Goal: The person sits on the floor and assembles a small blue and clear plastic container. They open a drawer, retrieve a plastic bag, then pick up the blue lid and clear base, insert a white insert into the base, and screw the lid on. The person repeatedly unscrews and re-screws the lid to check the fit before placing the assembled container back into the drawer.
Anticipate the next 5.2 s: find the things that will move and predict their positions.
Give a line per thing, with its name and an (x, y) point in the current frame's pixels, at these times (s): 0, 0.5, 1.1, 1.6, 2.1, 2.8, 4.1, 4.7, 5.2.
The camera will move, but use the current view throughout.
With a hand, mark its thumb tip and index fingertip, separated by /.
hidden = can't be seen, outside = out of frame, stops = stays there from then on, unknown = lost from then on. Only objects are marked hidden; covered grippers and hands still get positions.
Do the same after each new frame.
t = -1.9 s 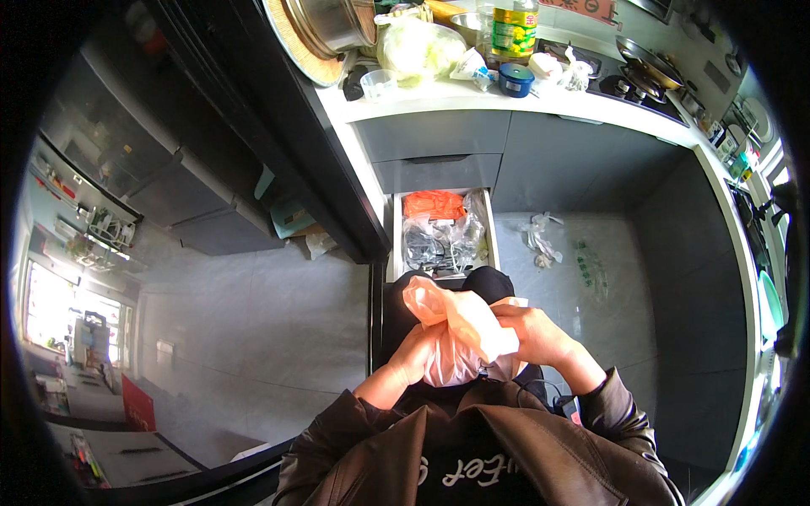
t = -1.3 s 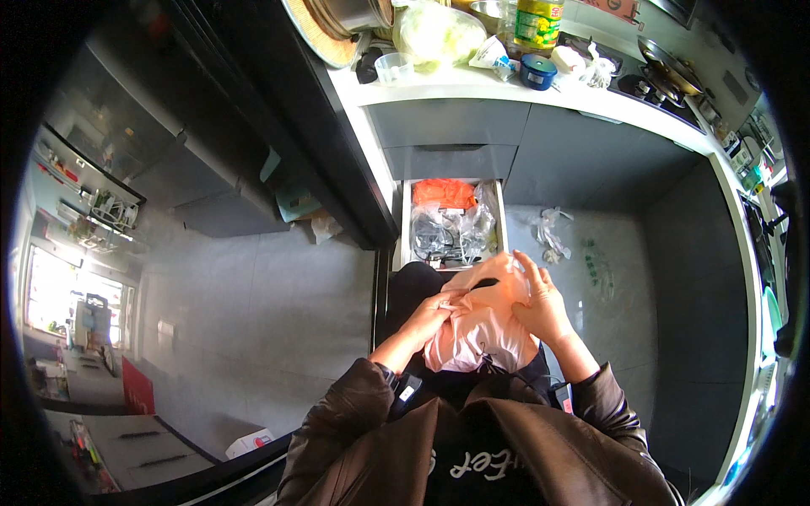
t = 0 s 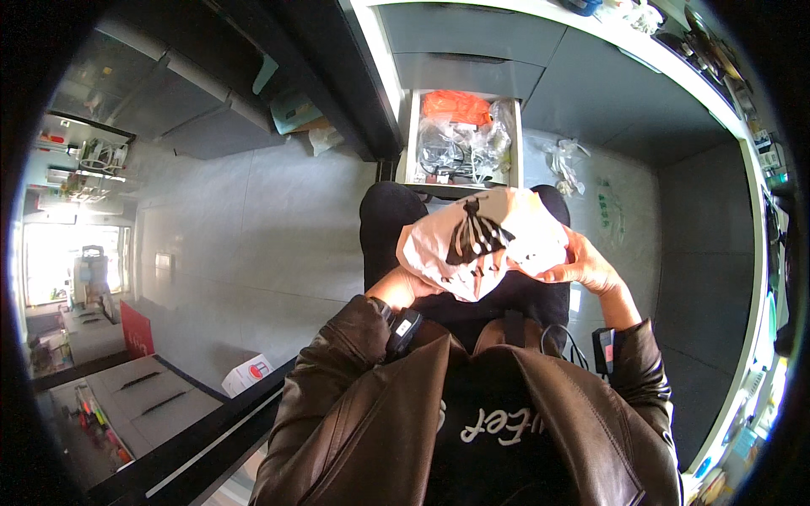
pink printed plastic bag: (481, 243) (480, 194) (480, 123) (465, 119) (468, 123) (472, 128) (472, 116) stops
clear plastic bag of black cables: (439, 147) (439, 147) (439, 147) (439, 147) (439, 147) (439, 147) (431, 143) (470, 135) (474, 118)
left hand: (448, 246)/(468, 256) (442, 221)/(465, 231) (469, 157)/(476, 161) (481, 142)/(489, 147) (480, 139)/(489, 145) (484, 139)/(492, 145) (472, 131)/(478, 133) (462, 135)/(428, 131) (458, 117)/(466, 124)
right hand: (546, 280)/(532, 234) (529, 214)/(520, 198) (510, 140)/(500, 146) (493, 129)/(486, 133) (495, 128)/(490, 130) (488, 141)/(502, 130) (429, 153)/(442, 147) (494, 141)/(489, 142) (458, 126)/(457, 128)

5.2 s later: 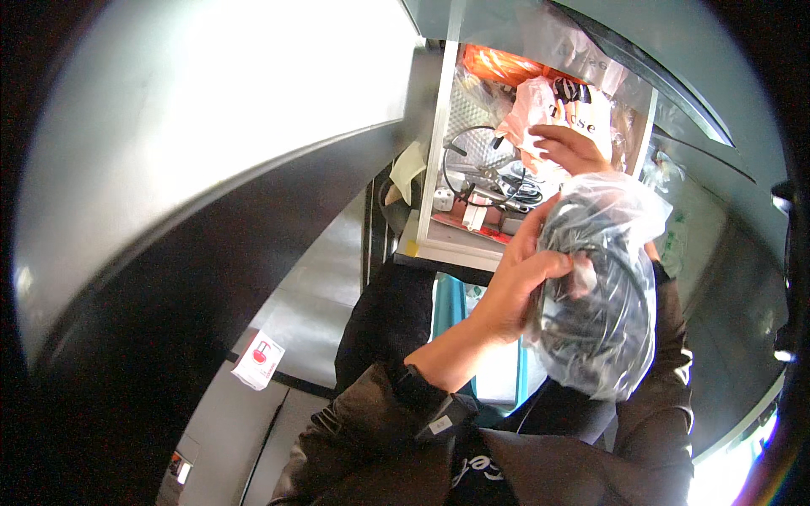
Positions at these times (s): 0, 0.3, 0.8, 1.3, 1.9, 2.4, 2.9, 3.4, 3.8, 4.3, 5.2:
clear plastic bag of black cables: (597, 288) (583, 292) (579, 298) (537, 226) (523, 112) (496, 90) stops
left hand: (566, 258)/(567, 203) (548, 267)/(563, 207) (552, 276)/(569, 215) (543, 237)/(493, 171) (531, 224)/(488, 166) (543, 235)/(524, 188) (555, 236)/(549, 197) (515, 225)/(507, 190) (418, 346)/(403, 322) (432, 320)/(423, 293) (483, 385)/(487, 372)
right hand: (540, 147)/(532, 129) (484, 111)/(487, 86) (500, 115)/(484, 90) (582, 227)/(547, 183) (541, 109)/(546, 98) (535, 103)/(562, 77) (570, 156)/(583, 128) (631, 303)/(643, 276) (630, 327)/(640, 300) (609, 338)/(623, 328) (607, 326)/(612, 317)

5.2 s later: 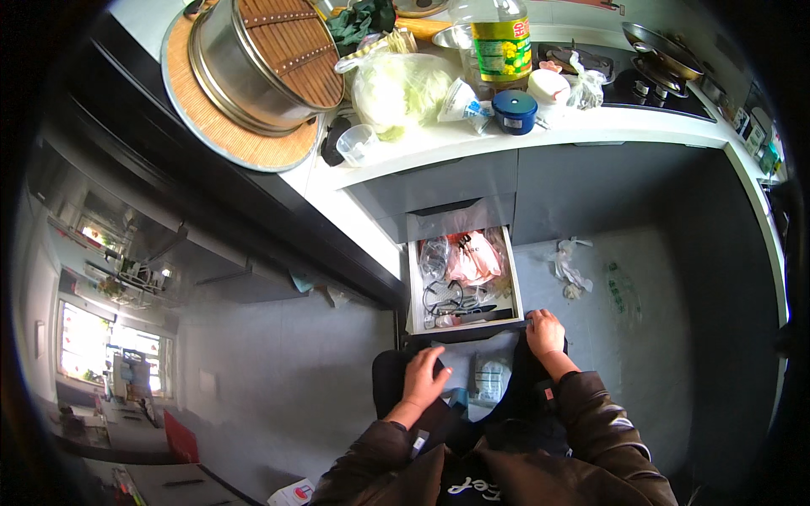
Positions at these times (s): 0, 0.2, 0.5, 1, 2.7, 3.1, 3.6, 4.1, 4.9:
blue chopper motor housing: (514, 116) (514, 116) (514, 116) (514, 116) (491, 262) (462, 349) (465, 369) (452, 378) (470, 367)
blue disc lid with center hole: (515, 102) (515, 102) (515, 102) (515, 102) (485, 253) (452, 347) (435, 371) (424, 375) (443, 377)
left hand: (450, 369)/(443, 348) (421, 362)/(411, 346) (427, 364)/(415, 349) (427, 364)/(415, 349) (431, 341)/(429, 332) (447, 338)/(454, 314) (427, 356)/(461, 348) (399, 369)/(442, 350) (452, 394)/(447, 351)
right hand: (531, 325)/(531, 319) (534, 326)/(533, 319) (533, 325)/(531, 318) (532, 324)/(531, 318) (494, 269)/(522, 208) (460, 383)/(473, 310) (452, 414)/(470, 334) (441, 423)/(465, 348) (480, 383)/(489, 352)

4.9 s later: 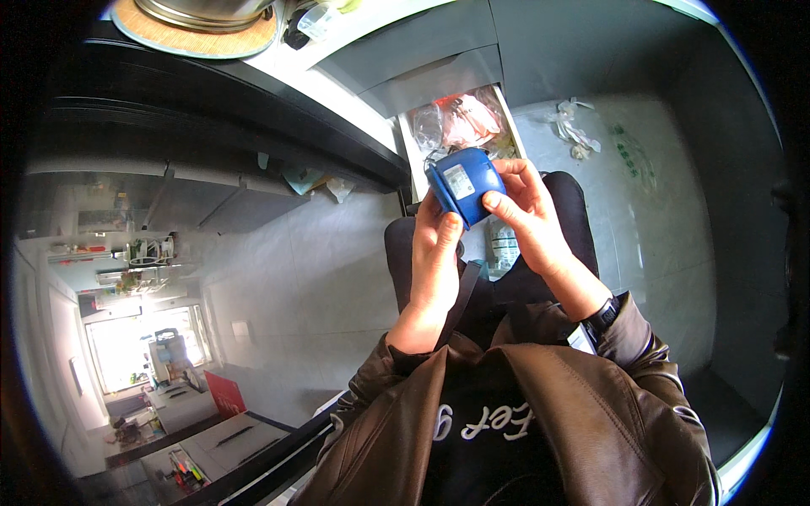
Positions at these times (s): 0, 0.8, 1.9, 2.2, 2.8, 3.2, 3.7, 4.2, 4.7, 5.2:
blue chopper motor housing: (471, 185) (483, 191) (478, 193) (475, 195) (480, 195) (499, 205) (485, 220) (486, 216) (496, 199) (508, 194)
blue disc lid with center hole: (439, 192) (453, 200) (422, 198) (420, 199) (449, 202) (469, 209) (471, 221) (479, 213) (495, 195) (508, 188)
left hand: (454, 213)/(444, 180) (487, 223)/(423, 183) (402, 213)/(424, 186) (396, 217)/(429, 189) (473, 233)/(427, 180) (491, 256)/(438, 176) (481, 259)/(448, 184) (488, 247)/(465, 169) (414, 128)/(412, 112) (336, 62)/(342, 69)
right hand: (485, 198)/(490, 169) (502, 188)/(500, 193) (511, 181)/(478, 175) (502, 187)/(478, 170) (495, 206)/(479, 168) (512, 189)/(480, 190) (501, 198)/(473, 190) (500, 197)/(478, 184) (530, 172)/(494, 159) (542, 161)/(511, 153)

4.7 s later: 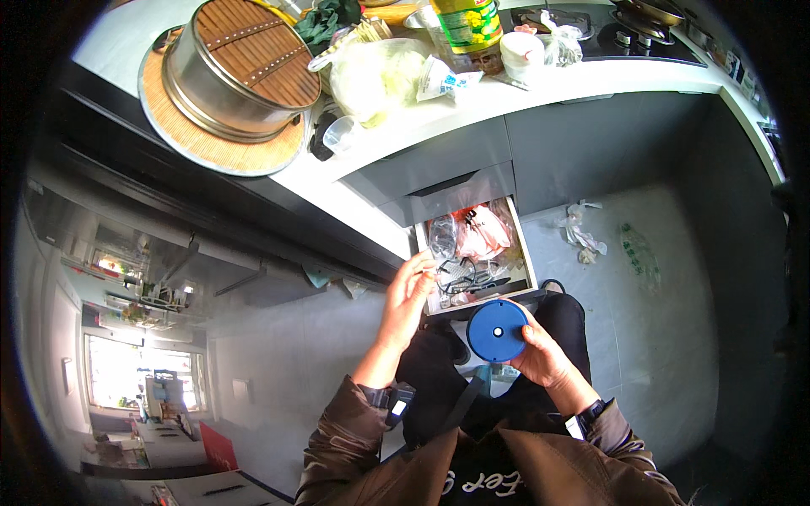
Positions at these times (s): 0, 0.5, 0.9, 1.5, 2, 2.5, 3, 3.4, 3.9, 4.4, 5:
blue chopper motor housing: (499, 333) (512, 319) (521, 306) (525, 304) (538, 295) (537, 294) (533, 295) (532, 295) (540, 286) (546, 283) (550, 286)
blue disc lid with center hole: (497, 331) (512, 317) (521, 305) (525, 304) (537, 294) (536, 294) (532, 295) (531, 294) (540, 285) (546, 283) (550, 286)
white chopper top: (521, 48) (521, 48) (521, 48) (519, 51) (509, 48) (494, 39) (398, 106) (367, 131) (383, 125) (502, 270) (502, 270)
left hand: (427, 274)/(426, 252) (358, 186)/(364, 189) (419, 131)/(411, 124) (530, 70)/(495, 36) (526, 59)/(489, 39) (515, 43)/(483, 33) (436, 105)/(406, 87) (414, 126)/(378, 111) (465, 116)/(456, 90) (455, 113)/(458, 89) (523, 93)/(517, 68)
right hand: (526, 326)/(498, 302) (540, 310)/(515, 291) (547, 296)/(522, 283) (548, 293)/(522, 285) (561, 284)/(534, 277) (560, 285)/(535, 277) (555, 284)/(531, 277) (553, 284)/(531, 277) (566, 276)/(538, 269) (572, 273)/(542, 266) (576, 277)/(546, 268)

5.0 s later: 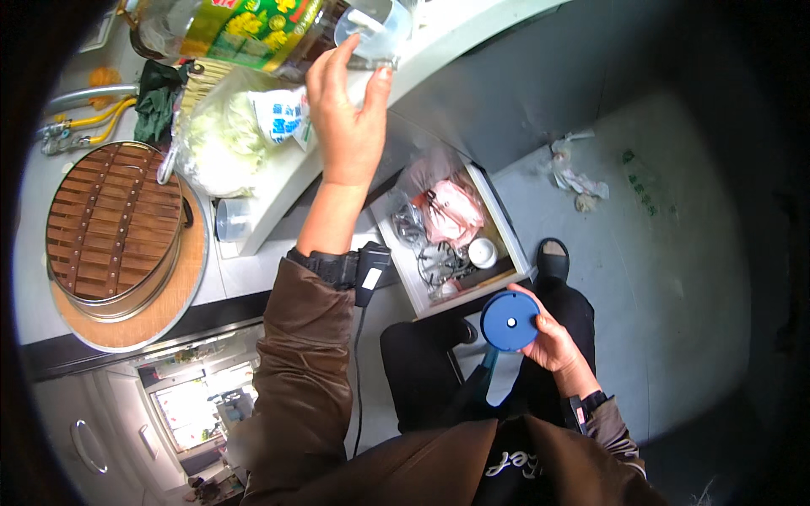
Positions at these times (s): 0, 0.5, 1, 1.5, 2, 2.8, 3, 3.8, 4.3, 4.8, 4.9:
blue chopper motor housing: (510, 323) (511, 313) (528, 328) (471, 375) (538, 382) (488, 412) (486, 412) (489, 405) (485, 405) (497, 397) (497, 395)
blue disc lid with center hole: (510, 323) (511, 313) (533, 326) (474, 375) (541, 381) (489, 413) (486, 412) (471, 414) (468, 411) (477, 404) (476, 400)
clear plastic chopper bowl: (373, 28) (371, 96) (455, 368) (414, 411) (496, 417) (474, 427) stops
white chopper blade insert: (367, 22) (362, 81) (456, 361) (407, 408) (492, 422) (455, 448) (448, 436) (460, 422) stops
left hand: (388, 75)/(359, 42) (381, 148)/(359, 141) (457, 391)/(450, 382) (436, 432)/(405, 381) (497, 436)/(503, 412) (463, 439)/(462, 436) (465, 432)/(465, 426) (461, 419)/(454, 412) (461, 414)/(455, 407) (466, 414)/(470, 397) (462, 413)/(461, 391)
right hand: (540, 316)/(510, 286) (539, 309)/(511, 280) (562, 346)/(527, 299) (493, 399)/(475, 346) (561, 390)/(540, 360) (505, 426)/(496, 373) (500, 426)/(496, 373) (476, 432)/(496, 373) (467, 429)/(494, 374) (481, 420)/(505, 366) (484, 417)/(505, 364)

